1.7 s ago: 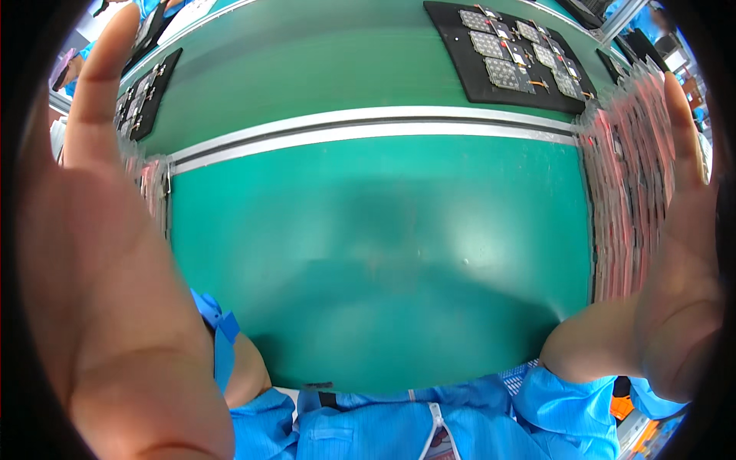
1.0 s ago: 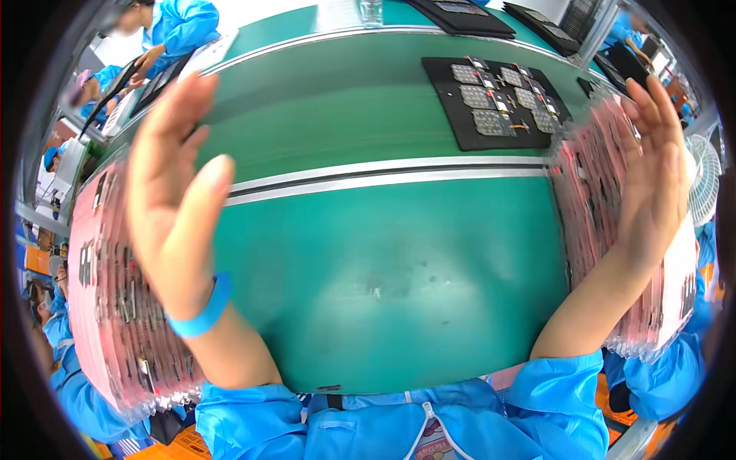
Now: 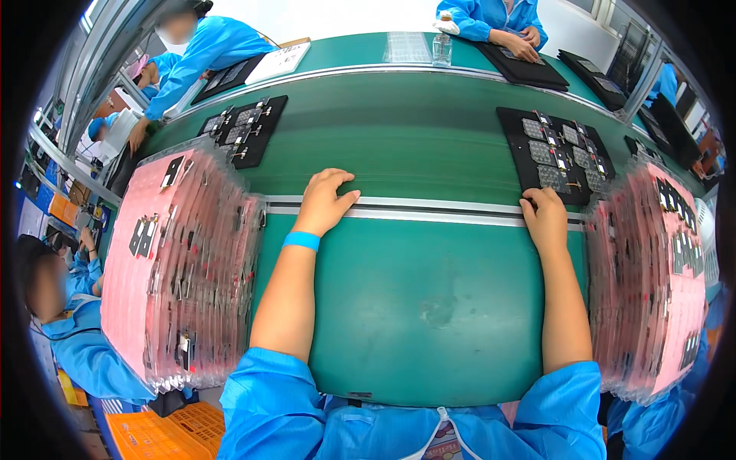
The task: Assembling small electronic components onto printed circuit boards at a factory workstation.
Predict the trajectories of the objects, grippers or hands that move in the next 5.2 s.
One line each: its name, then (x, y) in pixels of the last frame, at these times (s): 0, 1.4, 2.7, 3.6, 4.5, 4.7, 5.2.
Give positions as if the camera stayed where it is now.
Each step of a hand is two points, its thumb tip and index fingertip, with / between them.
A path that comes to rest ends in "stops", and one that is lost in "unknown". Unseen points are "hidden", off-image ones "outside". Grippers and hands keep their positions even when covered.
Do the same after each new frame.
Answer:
left hand: (355, 194)/(350, 177) (345, 209)/(348, 192) (349, 217)/(353, 200) (340, 217)/(345, 201) (337, 220)/(344, 203) (337, 220)/(343, 202) (652, 256)/(661, 231)
right hand: (526, 200)/(527, 196) outside/(494, 459) (673, 261)/(681, 254) (680, 257)/(687, 251) (687, 260)/(689, 252) (686, 258)/(687, 249) (687, 256)/(684, 247)

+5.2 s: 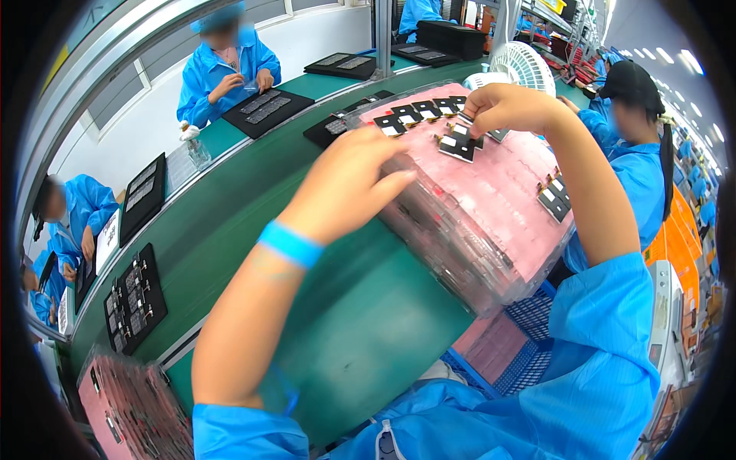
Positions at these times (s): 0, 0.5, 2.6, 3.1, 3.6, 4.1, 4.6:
stack of small black-and-white display modules: (460, 140) (460, 138) (461, 128) (490, 125) (489, 128) (485, 121) (498, 113)
left hand: (404, 180)/(404, 152) (450, 166)/(443, 137) unknown
right hand: (476, 134)/(473, 129) (474, 135)/(469, 135) (469, 142)/(479, 130) (490, 123)/(504, 117) (490, 128)/(502, 122) (493, 133)/(503, 121) (500, 127)/(515, 113)

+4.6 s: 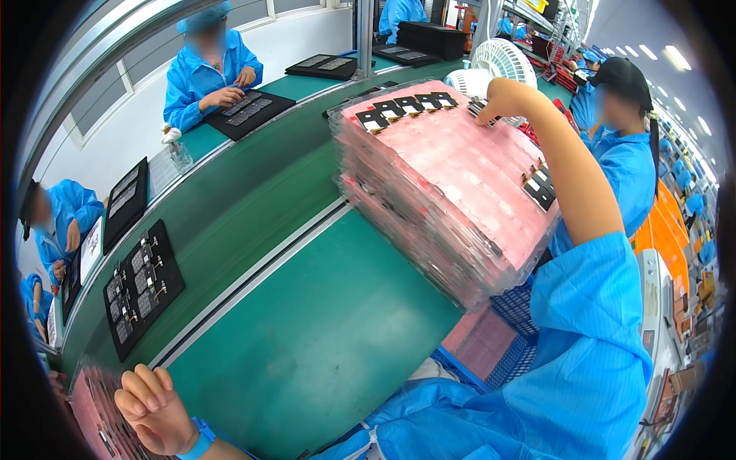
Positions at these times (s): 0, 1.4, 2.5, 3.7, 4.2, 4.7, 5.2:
stack of small black-and-white display modules: (481, 110) (525, 184) (525, 203) (304, 272) (285, 272) (206, 336) (206, 336)
right hand: (483, 124)/(497, 110) (528, 189)/(545, 180) (538, 215)/(546, 191) (342, 259)/(346, 243) (331, 264)/(330, 242) (254, 351)/(242, 336) (254, 380)/(241, 376)

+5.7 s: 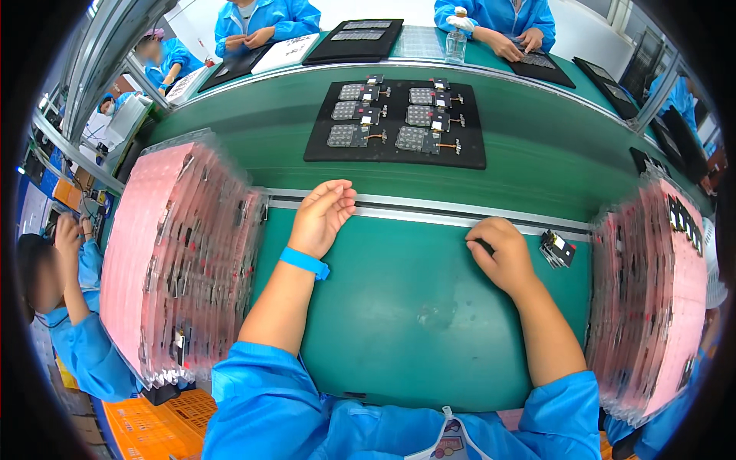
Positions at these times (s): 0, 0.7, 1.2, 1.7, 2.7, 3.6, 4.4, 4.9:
left hand: (337, 188)/(348, 184) (324, 192)/(333, 188) (319, 190)/(329, 188) unknown
right hand: (471, 247)/(472, 241) (490, 224)/(492, 221) (481, 230)/(483, 227) (476, 234)/(477, 226) (464, 234)/(467, 221) (356, 368)/(362, 339) (355, 372)/(359, 343) (355, 373)/(363, 353)

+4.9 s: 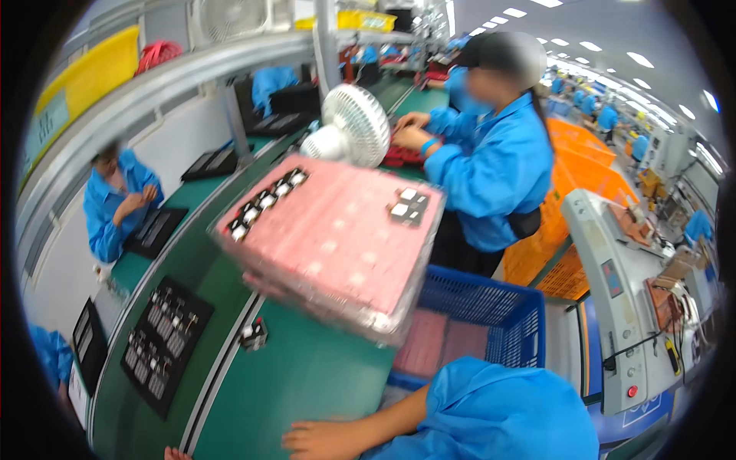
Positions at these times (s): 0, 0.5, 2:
right hand: outside/(295, 457) (316, 458)/(296, 450) (245, 392)/(237, 381)

